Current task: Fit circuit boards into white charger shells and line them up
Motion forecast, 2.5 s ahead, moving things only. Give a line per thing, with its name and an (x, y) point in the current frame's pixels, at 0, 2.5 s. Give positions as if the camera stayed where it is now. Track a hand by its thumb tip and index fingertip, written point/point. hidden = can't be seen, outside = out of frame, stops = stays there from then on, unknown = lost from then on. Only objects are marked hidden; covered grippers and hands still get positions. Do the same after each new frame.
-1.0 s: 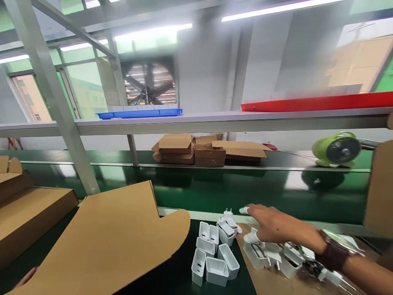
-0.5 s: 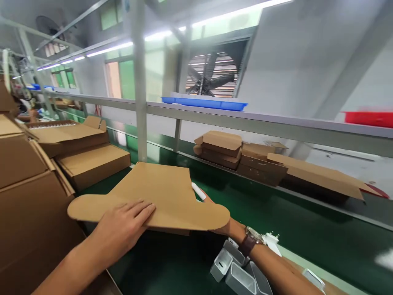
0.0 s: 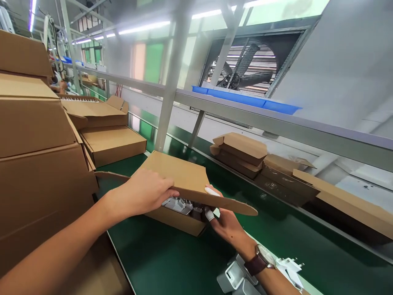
brown cardboard box with flapped lid: (174, 190) (178, 204)
left hand: (174, 192)/(162, 195) (151, 195)/(155, 175)
right hand: (209, 214)/(201, 192) (230, 200)/(230, 182)

